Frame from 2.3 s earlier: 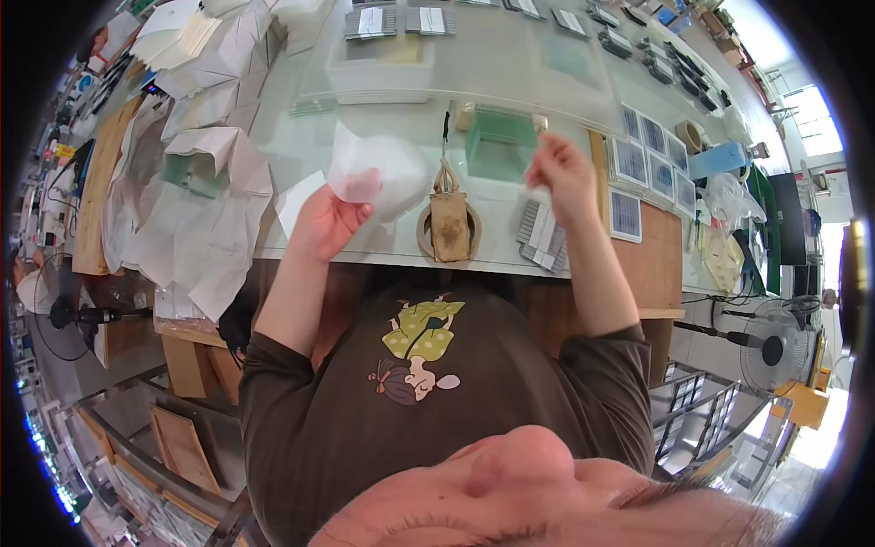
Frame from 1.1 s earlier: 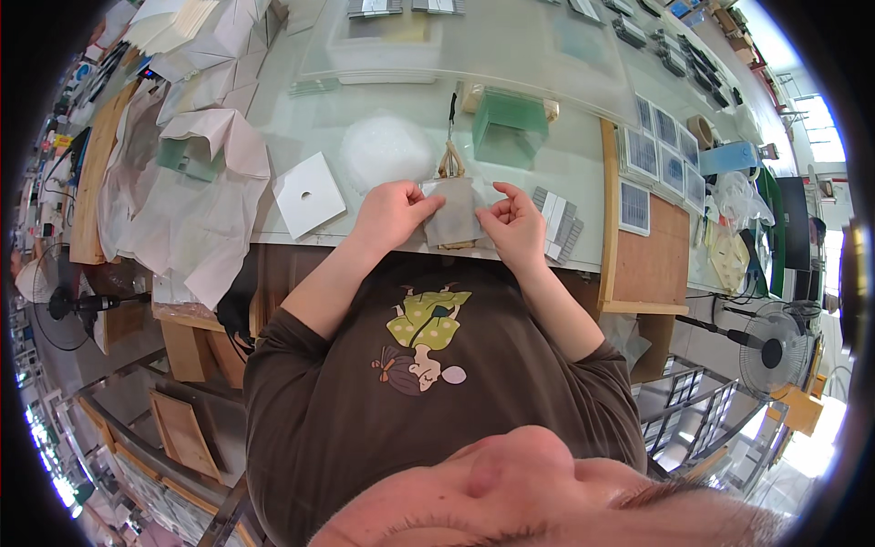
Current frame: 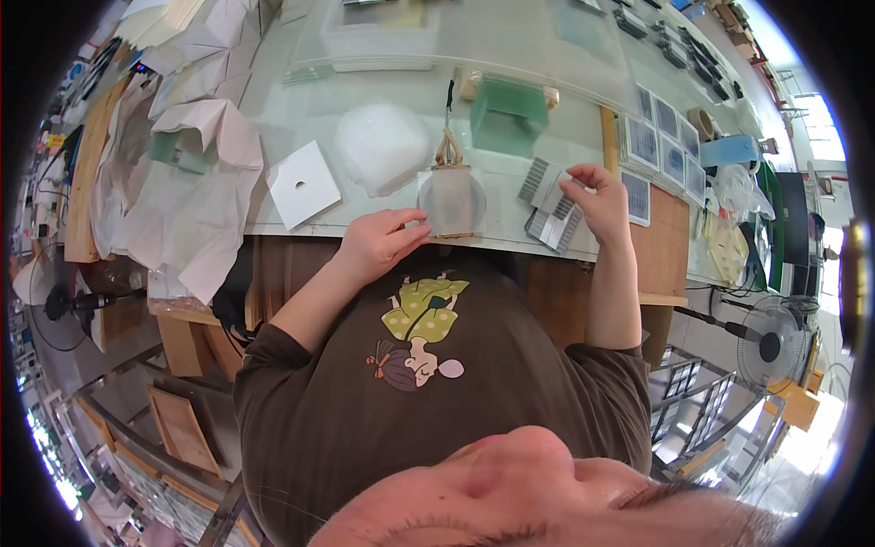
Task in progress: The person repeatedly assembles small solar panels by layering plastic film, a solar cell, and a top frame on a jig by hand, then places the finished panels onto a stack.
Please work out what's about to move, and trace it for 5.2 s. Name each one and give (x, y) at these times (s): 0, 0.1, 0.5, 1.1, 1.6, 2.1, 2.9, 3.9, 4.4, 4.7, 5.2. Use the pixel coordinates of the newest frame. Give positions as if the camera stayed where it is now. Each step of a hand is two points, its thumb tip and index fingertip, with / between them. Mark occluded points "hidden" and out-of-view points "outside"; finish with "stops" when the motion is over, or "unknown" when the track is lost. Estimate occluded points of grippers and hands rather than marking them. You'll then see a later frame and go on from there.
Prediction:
striped solar cell: (550, 189) (514, 191) (452, 202) (451, 201) (451, 201) (451, 201) (451, 201) hidden hidden (458, 199) (449, 204)
white square sheet with hole: (302, 185) (302, 185) (302, 185) (302, 185) (302, 185) (302, 185) (355, 158) (450, 200) (449, 200) hidden hidden
left hand: (420, 239)/(425, 227) (420, 241)/(424, 229) (420, 240)/(421, 232) (420, 242)/(424, 233) (418, 240)/(423, 233) (401, 241)/(397, 231) (370, 207)/(370, 193) (433, 209)/(414, 219) (411, 214)/(427, 204) (438, 184)/(436, 166) (404, 193)/(401, 196)
right hand: (562, 186)/(567, 176) (534, 183)/(536, 168) (462, 183)/(462, 173) (484, 163)/(485, 151) (489, 180)/(480, 171) (500, 178)/(494, 170) (476, 206)/(465, 190) (475, 219)/(485, 191) (497, 234)/(477, 218) (487, 227)/(495, 196) (491, 213)/(500, 190)

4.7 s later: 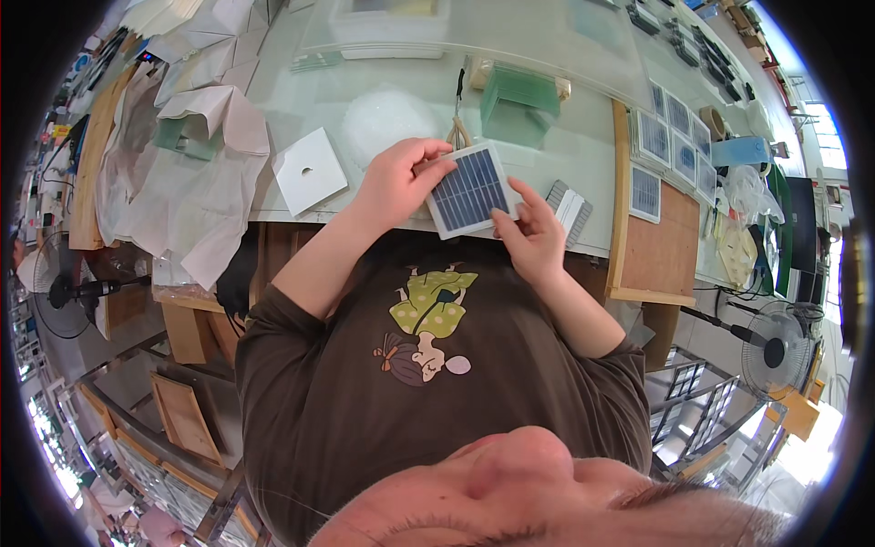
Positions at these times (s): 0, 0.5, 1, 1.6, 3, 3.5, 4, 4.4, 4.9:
striped solar cell: (468, 189) (458, 194) (455, 189) (456, 193) (646, 193) stops
translucent plastic film: hidden hidden hidden hidden hidden (346, 101) (418, 180) (460, 186) (470, 173)
clear glass square: hidden hidden hidden hidden (535, 106) (576, 72) (483, 188) (463, 194) (470, 179)
left hand: (447, 173)/(446, 155) (413, 182)/(409, 185) (426, 199)/(425, 212) (428, 200)/(412, 210) (369, 138)/(365, 138) (319, 109)/(333, 106) (396, 171)/(403, 174) (435, 191)/(434, 184) (447, 182)/(441, 172)
right hand: (496, 218)/(505, 187) (501, 205)/(510, 182) (487, 198)/(499, 188) (488, 205)/(495, 204) (541, 124)/(551, 100) (588, 83)/(585, 76) (488, 202)/(497, 180) (458, 198)/(458, 191) (487, 176)/(502, 153)

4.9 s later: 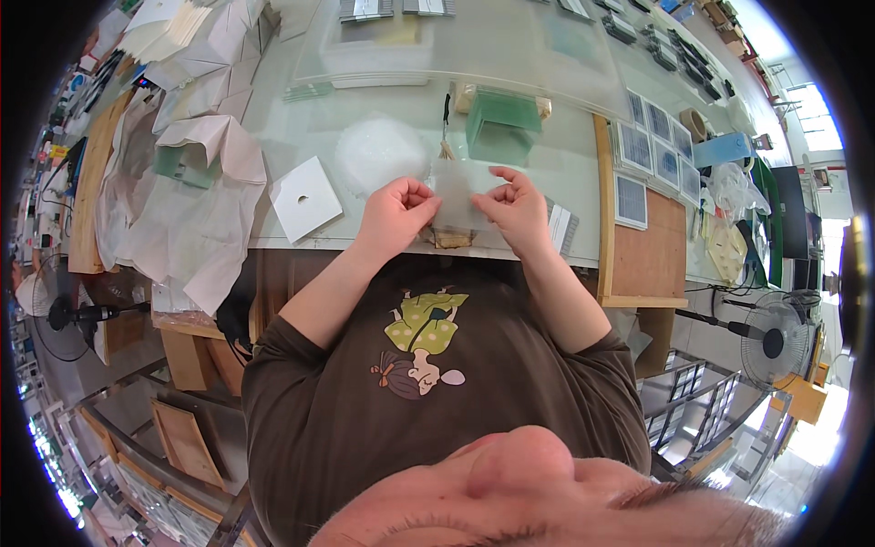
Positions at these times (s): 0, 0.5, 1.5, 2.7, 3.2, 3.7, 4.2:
translucent plastic film: (459, 194) (451, 206) (446, 211) (446, 211) hidden hidden hidden
striped solar cell: (559, 227) (559, 227) (552, 227) (479, 214) (453, 214) stops
left hand: (438, 204)/(432, 194) (434, 219)/(419, 199) (415, 238)/(425, 222) (417, 252)/(420, 245) stops
right hand: (476, 196)/(489, 173) (470, 205)/(490, 175) (550, 240)/(569, 209) (494, 197)/(494, 187) (459, 195)/(461, 189) (477, 182)/(476, 170) (493, 193)/(481, 184)

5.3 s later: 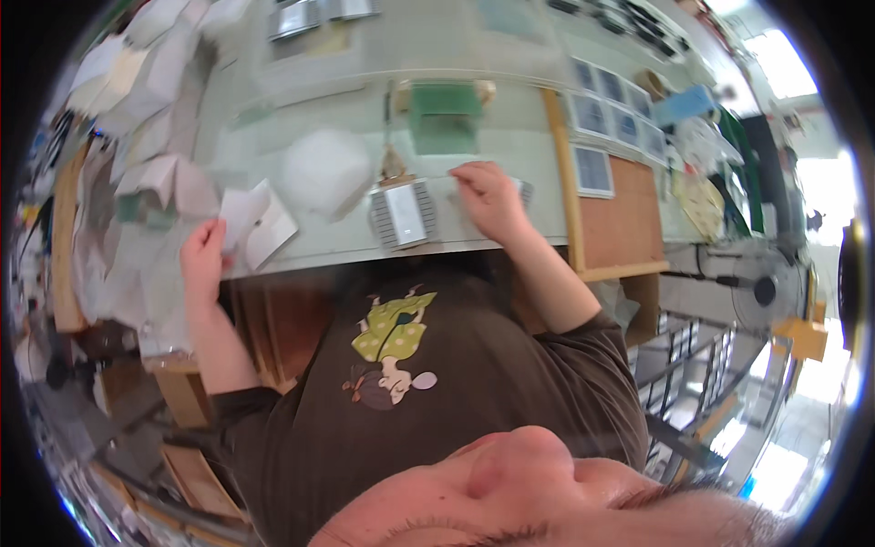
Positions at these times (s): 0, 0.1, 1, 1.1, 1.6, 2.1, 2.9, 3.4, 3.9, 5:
white square sheet with hole: (242, 216) (203, 201) (404, 211) (404, 212) (401, 214) hidden hidden hidden hidden hidden
left hand: (224, 227)/(224, 224) (193, 226)/(192, 220) (386, 222)/(369, 236) (387, 223)/(370, 237) (389, 232)/(382, 221) (377, 193)/(366, 181) (374, 246)/(380, 251) (375, 245)/(377, 253) (366, 245)/(368, 232) (378, 245)/(381, 227)
right hand: (463, 183)/(456, 172) (464, 181)/(457, 170) (430, 223)/(435, 197) (430, 224)/(435, 198) (442, 240)/(431, 209) (435, 225)/(440, 193) (434, 220)/(438, 195) (433, 220)/(437, 199) (434, 219)/(442, 202) (436, 210)/(444, 225)

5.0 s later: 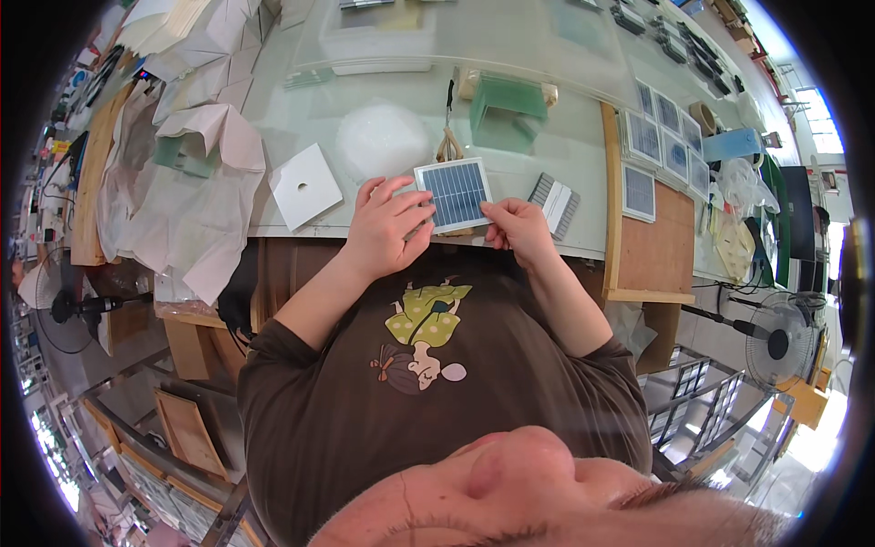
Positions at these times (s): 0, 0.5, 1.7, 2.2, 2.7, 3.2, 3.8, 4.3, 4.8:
striped solar cell: (454, 194) (634, 196) (646, 196) (641, 195) (668, 214) (640, 191) stops
translucent plastic film: hidden hidden (341, 132) (366, 188) (346, 194) (369, 213) (443, 204) (452, 194) (451, 195)
clear glass square: hidden hidden (522, 122) (450, 196) stops
left hand: (425, 227)/(431, 210) (373, 163)/(373, 156) (326, 146)/(346, 134) (336, 193)/(355, 178) (346, 195)/(351, 184) (349, 198)/(355, 196) (424, 195)/(431, 195) (443, 192)/(418, 199) (442, 195)/(415, 200)
right hand: (486, 204)/(491, 221) (652, 211)/(649, 212) (528, 135)/(531, 124) (640, 198)/(662, 198) (680, 219)/(681, 216) (657, 200)/(656, 200) (460, 231)/(457, 217) (480, 193)/(493, 174) (479, 196)/(493, 175)

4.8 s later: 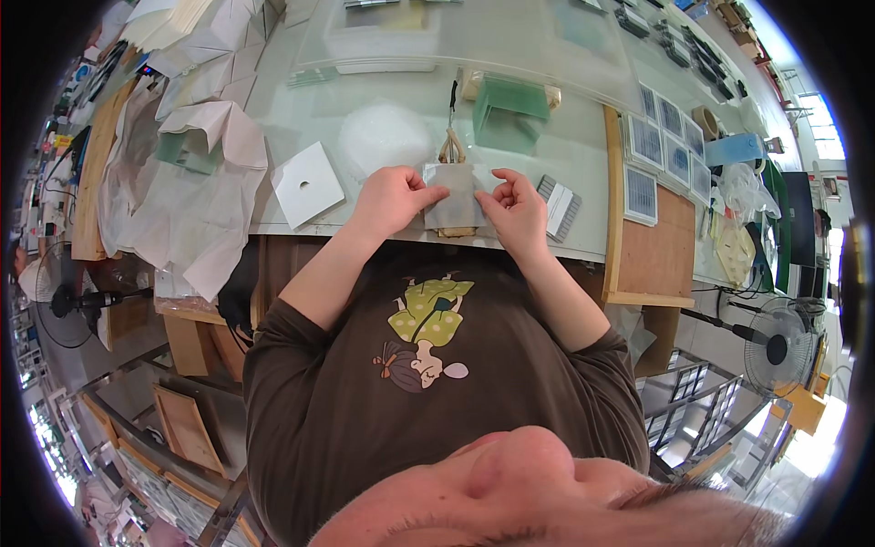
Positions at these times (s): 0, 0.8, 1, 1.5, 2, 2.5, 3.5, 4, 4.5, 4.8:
striped solar cell: (558, 208) (553, 212) (549, 210) (543, 195) (455, 199) stops
white square sheet with hole: (306, 185) (306, 185) (306, 185) (306, 185) (306, 185) (306, 185) (306, 185) (306, 185) (306, 185) (269, 139)
left hand: (444, 195)/(416, 200) (422, 234)/(427, 223) (418, 236)/(422, 227) (419, 234)/(423, 225) (420, 236)/(423, 225) (419, 237)/(428, 228) (419, 236)/(428, 227) (417, 241)/(423, 228) (297, 214)/(290, 199) (274, 189)/(269, 183)
right hand: (480, 197)/(495, 176) (552, 218)/(573, 193) (549, 213)/(569, 191) (559, 183)/(560, 174) (460, 179)/(461, 171) (459, 178)/(462, 169) (490, 176)/(482, 168) (494, 175)/(487, 166) (514, 172)/(510, 164) (499, 181)/(495, 172)

